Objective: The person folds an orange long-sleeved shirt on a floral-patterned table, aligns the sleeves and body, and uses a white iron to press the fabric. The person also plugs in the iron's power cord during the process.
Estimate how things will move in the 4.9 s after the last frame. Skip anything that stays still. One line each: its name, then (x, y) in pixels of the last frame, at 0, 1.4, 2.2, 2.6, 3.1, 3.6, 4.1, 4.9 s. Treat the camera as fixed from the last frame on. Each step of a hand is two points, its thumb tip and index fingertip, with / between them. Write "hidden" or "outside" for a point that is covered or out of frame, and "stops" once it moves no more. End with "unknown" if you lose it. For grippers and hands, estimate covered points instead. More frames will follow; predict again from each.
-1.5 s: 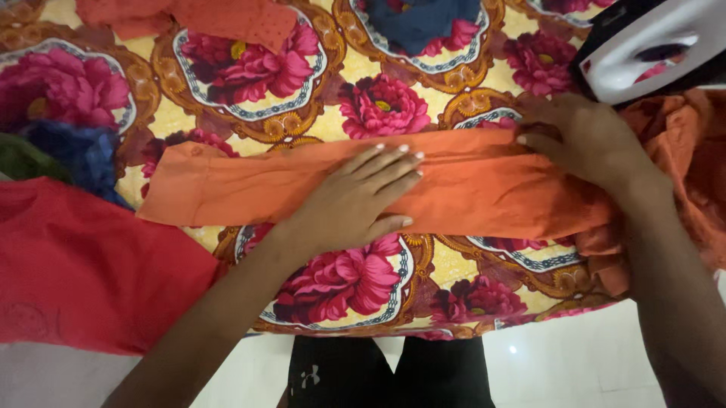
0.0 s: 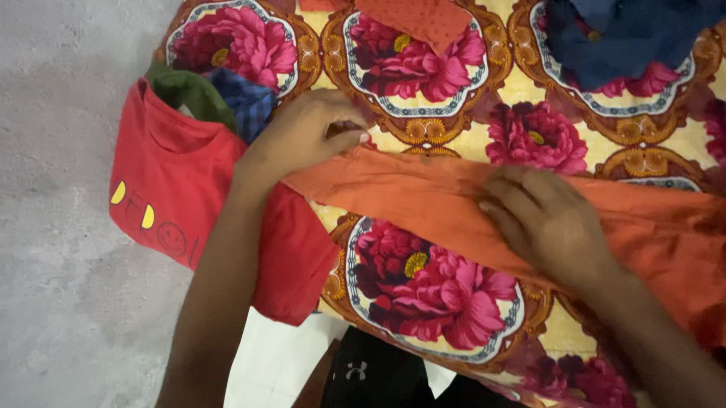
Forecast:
orange long-sleeved shirt: (488, 215) (480, 214) (493, 229) (506, 237) (498, 224) (492, 220) (480, 204) (528, 210)
left hand: (364, 138)/(362, 128) (351, 165)/(362, 141) (417, 223)/(417, 204) (425, 231)/(446, 219) (410, 226)/(441, 224) (413, 231)/(409, 223) (415, 213)/(412, 206) (331, 129)/(342, 113)
right hand: (487, 207)/(490, 184) (486, 211)/(488, 172) (482, 173)/(488, 164) (460, 170)/(463, 161) (465, 133)/(470, 126) (395, 147)/(398, 132) (402, 119)/(410, 114) (407, 130)/(414, 126)

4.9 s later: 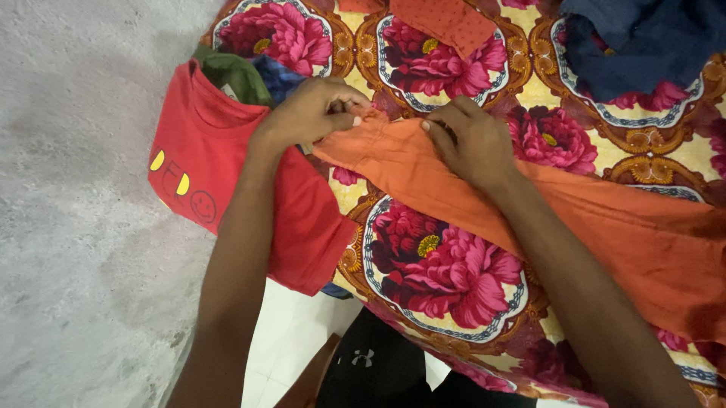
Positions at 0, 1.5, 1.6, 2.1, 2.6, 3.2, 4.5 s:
orange long-sleeved shirt: (533, 210) (551, 226) (552, 235) (591, 246) (665, 252) (674, 250) (677, 271)
left hand: (353, 120)/(365, 106) (347, 94)/(338, 93) (363, 98)/(357, 87) (403, 225)/(438, 160) (517, 184)/(526, 156) (540, 157)/(537, 149) (525, 267)/(582, 182)
right hand: (425, 125)/(432, 123) (495, 164)/(492, 137) (547, 197)/(551, 166) (587, 273)/(624, 215) (543, 304)/(558, 243) (545, 314)/(560, 249) (636, 260)/(703, 213)

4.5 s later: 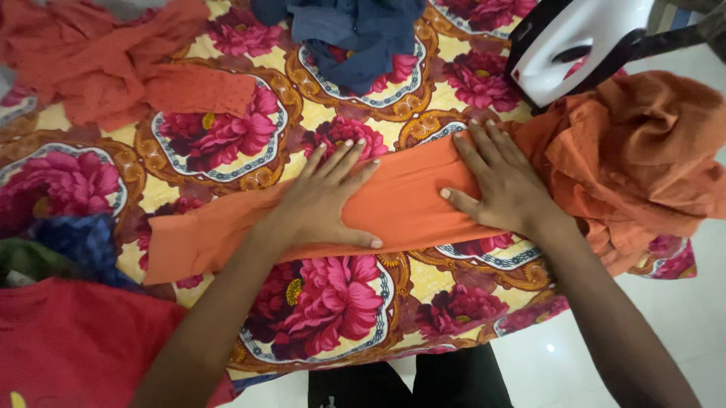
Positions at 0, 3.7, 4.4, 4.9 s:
orange long-sleeved shirt: (465, 187) (572, 102) (572, 102) (454, 200)
right hand: (444, 193)/(463, 132) outside (472, 202)/(485, 158) (473, 203)/(474, 163)

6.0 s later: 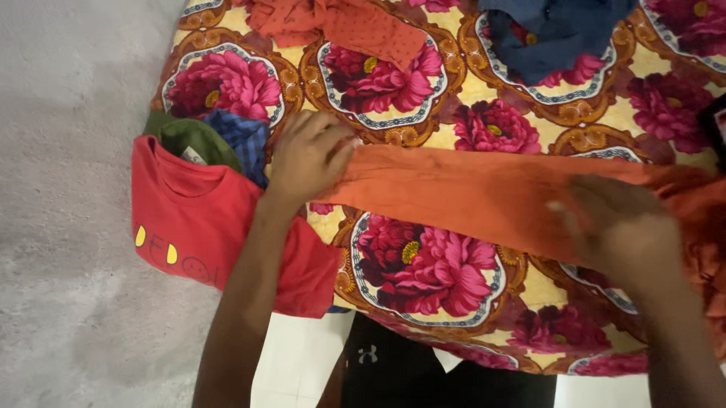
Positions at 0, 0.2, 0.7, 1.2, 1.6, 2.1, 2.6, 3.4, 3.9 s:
orange long-sleeved shirt: (528, 204) (543, 198) (532, 185) (565, 197) (594, 209) (598, 204) (665, 225) (623, 205) (648, 222)
left hand: (356, 147)/(348, 140) (383, 182)/(379, 163) (382, 198)/(385, 133) (388, 205)/(390, 134) (428, 200)/(434, 153) (478, 227)/(501, 144) (480, 235)/(504, 155) (525, 240)/(547, 153) (519, 249)/(551, 157)
right hand: (555, 214)/(565, 194) (455, 210)/(443, 171) (442, 208)/(433, 145) (449, 224)/(443, 146) (531, 185)/(533, 152) (546, 219)/(556, 150) (556, 218)/(574, 159) (597, 216)/(648, 147) (597, 219)/(648, 153)

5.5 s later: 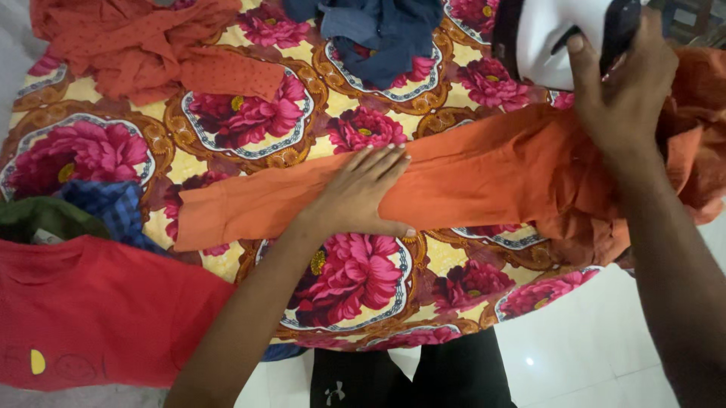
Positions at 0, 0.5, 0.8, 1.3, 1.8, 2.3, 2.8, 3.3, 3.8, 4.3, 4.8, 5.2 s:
orange long-sleeved shirt: (505, 176) (505, 176) (505, 176) (505, 176) (505, 176) (505, 176) (505, 176) (538, 167) (531, 185) (543, 189) (541, 189) (553, 202)
white and black iron: (567, 40) (588, 27) (601, 19) (622, 6) (503, 18) (521, 24) stops
black power cord: hidden hidden outside outside outside outside outside outside outside (566, 114) (541, 89) (620, 92)
left hand: (410, 236)/(404, 154) (408, 237)/(404, 155) (408, 241)/(409, 159) (412, 238)/(411, 155) (409, 240)/(403, 159) (410, 238)/(408, 156) (411, 235)/(405, 155) (406, 232)/(402, 155) (454, 172)/(441, 153) (561, 119)/(574, 106) (587, 114)/(582, 106) (600, 90)/(592, 85)

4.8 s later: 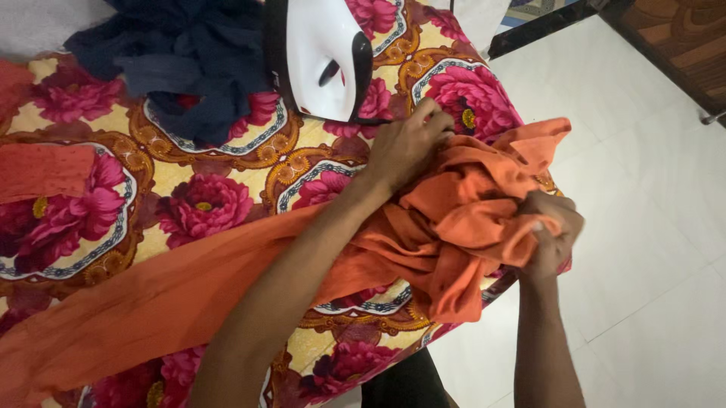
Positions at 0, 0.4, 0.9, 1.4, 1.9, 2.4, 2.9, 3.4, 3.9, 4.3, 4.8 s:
orange long-sleeved shirt: (414, 232) (418, 256) (416, 253) (414, 254) (409, 254) (408, 247) (390, 265) (334, 335) (364, 287) (261, 318) (217, 188)
black power cord: (391, 122) (464, 120) (470, 109) (479, 130) (436, 140) (401, 142) stops
left hand: (451, 137)/(445, 128) (450, 117)/(442, 111) (442, 100)/(433, 91) (459, 127)/(450, 119) (454, 144)/(452, 136) (370, 193)/(369, 160) (135, 295)/(112, 251) (404, 358)/(364, 174) (395, 239)/(378, 140) (303, 140)/(217, 51) unknown
right hand: (521, 213)/(523, 222) (480, 279)/(500, 284) (439, 293)/(457, 272) (420, 295)/(455, 225) (449, 306)/(503, 209) (493, 263)/(504, 211) (481, 270)/(518, 223) (406, 279)/(386, 259) (444, 259)/(517, 239) (330, 285)/(355, 232) (296, 246)/(295, 234)

